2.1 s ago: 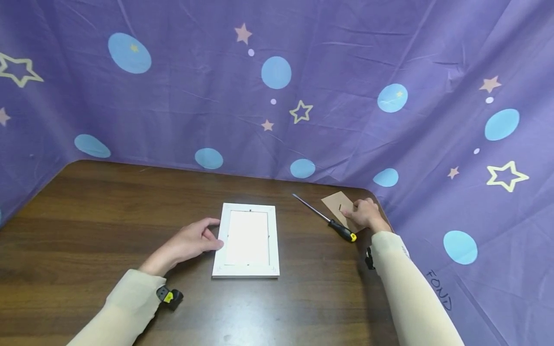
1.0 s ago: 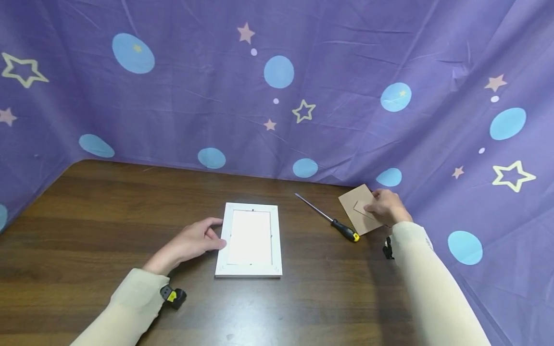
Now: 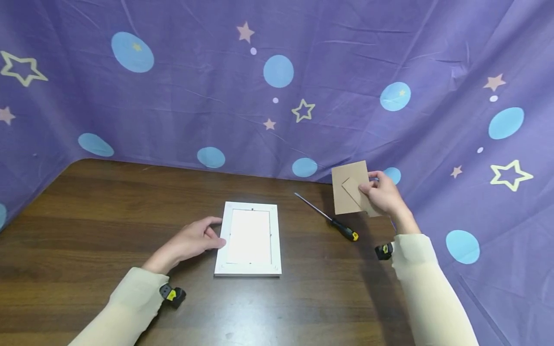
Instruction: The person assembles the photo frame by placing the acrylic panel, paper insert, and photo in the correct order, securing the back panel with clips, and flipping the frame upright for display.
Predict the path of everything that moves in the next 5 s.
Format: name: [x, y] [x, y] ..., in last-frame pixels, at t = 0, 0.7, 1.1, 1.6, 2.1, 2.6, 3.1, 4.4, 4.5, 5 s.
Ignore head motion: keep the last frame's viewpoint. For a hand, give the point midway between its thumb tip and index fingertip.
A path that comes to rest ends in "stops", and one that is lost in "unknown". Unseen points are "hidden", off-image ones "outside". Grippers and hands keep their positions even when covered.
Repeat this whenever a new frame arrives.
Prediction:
brown cardboard back panel with stand: [351, 188] [296, 205] [273, 215] [258, 224] [253, 230] [251, 233] stops
right hand: [356, 180] [302, 198] [279, 207] [266, 215] [260, 221] stops

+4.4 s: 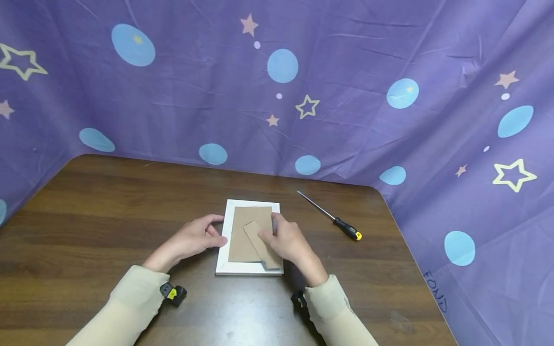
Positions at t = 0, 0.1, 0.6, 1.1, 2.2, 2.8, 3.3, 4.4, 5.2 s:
screwdriver with black and yellow handle: [332, 218] [332, 218] [332, 218] [332, 218] [332, 218] [332, 218] [332, 218] [331, 216] [319, 204]
right hand: [261, 222] [260, 222] [260, 221] [260, 221] [257, 223] [256, 223] [257, 224] [329, 216] [316, 205]

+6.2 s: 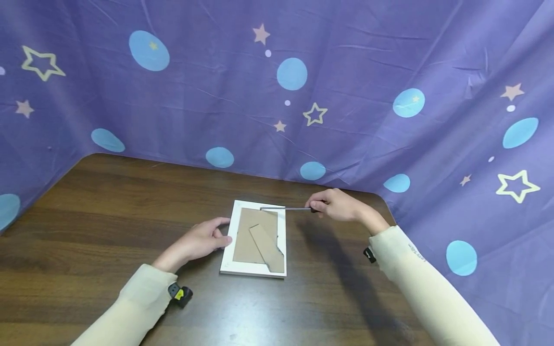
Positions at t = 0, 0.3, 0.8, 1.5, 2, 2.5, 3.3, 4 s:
right hand: [302, 207] [302, 204] [300, 202] [298, 199] [297, 204] [293, 209] [298, 206] [293, 214]

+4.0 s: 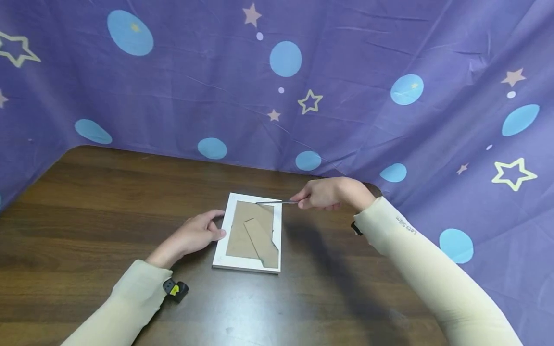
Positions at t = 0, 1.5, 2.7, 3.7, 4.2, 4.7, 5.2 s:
screwdriver with black and yellow handle: [297, 203] [289, 212] [275, 227] [292, 214] [288, 210] [277, 212] [273, 211]
right hand: [288, 205] [277, 212] [275, 237] [288, 225] [284, 216] [277, 212] [272, 214]

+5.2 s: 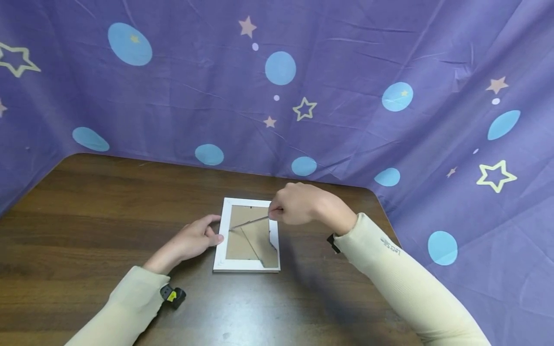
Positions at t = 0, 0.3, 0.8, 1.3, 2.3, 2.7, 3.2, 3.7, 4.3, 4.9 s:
screwdriver with black and yellow handle: [271, 216] [270, 217] [260, 209] [254, 204] [261, 211] [263, 212] [268, 215] [271, 218] [275, 226] [275, 224]
right hand: [269, 219] [263, 219] [263, 205] [257, 198] [264, 212] [268, 215] [272, 220] [272, 225] [270, 233] [270, 230]

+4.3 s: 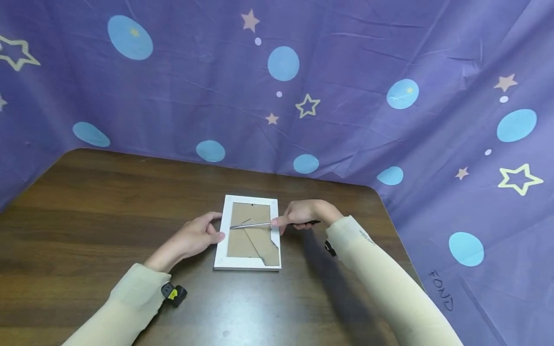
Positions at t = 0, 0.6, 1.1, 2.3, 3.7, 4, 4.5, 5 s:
screwdriver with black and yellow handle: [276, 224] [277, 222] [276, 221] [278, 234] [299, 245] stops
right hand: [271, 231] [271, 228] [273, 228] [278, 241] [302, 248] stops

